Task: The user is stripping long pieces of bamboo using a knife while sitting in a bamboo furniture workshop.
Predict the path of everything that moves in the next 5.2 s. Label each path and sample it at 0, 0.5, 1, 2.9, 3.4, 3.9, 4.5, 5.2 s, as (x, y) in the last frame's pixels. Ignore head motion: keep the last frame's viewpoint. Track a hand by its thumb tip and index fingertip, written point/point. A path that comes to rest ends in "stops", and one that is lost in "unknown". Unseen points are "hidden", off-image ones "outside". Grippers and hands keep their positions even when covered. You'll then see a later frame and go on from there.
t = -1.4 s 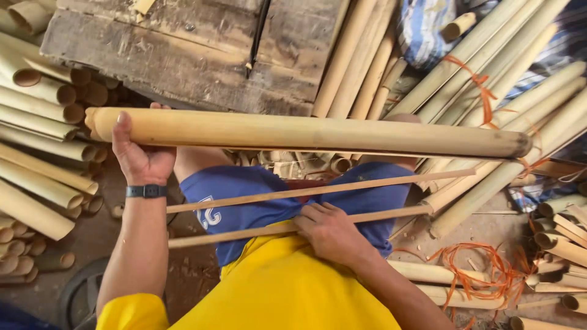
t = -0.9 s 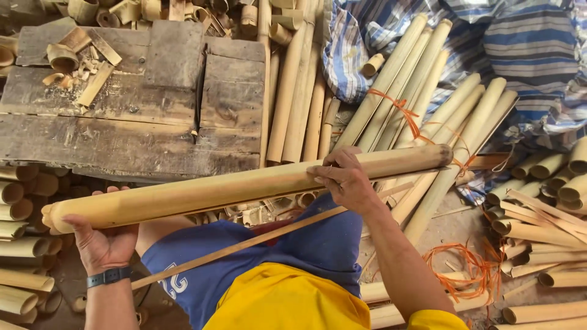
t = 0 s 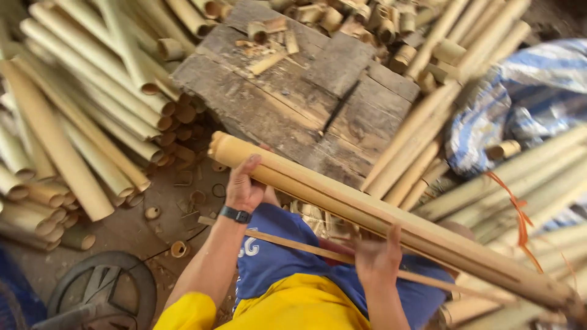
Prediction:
long thick bamboo tube: (390, 225) outside (397, 151) hidden hidden (329, 178) (315, 173) (326, 184)
thin bamboo strip: (381, 227) hidden hidden (337, 296) stops
narrow bamboo splint: hidden hidden hidden (402, 320) outside outside (326, 178) (321, 183)
left hand: (259, 160)/(259, 147) (343, 217)/(351, 196) (345, 106)/(351, 91) unknown
right hand: (396, 228)/(380, 211) outside (423, 188)/(426, 147) (403, 312)/(404, 318) unknown

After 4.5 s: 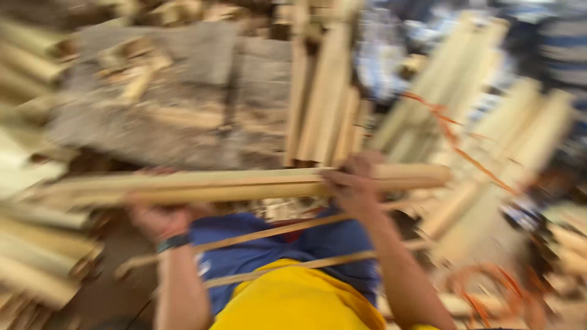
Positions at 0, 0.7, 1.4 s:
long thick bamboo tube: (243, 185) (260, 190) (258, 193)
narrow bamboo splint: (257, 184) (255, 191) (270, 194)
left hand: (132, 193)/(147, 173) (151, 196)/(159, 179) (156, 203)/(163, 187)
right hand: (331, 182)/(331, 173) (343, 180)/(343, 174) (343, 190)/(342, 182)

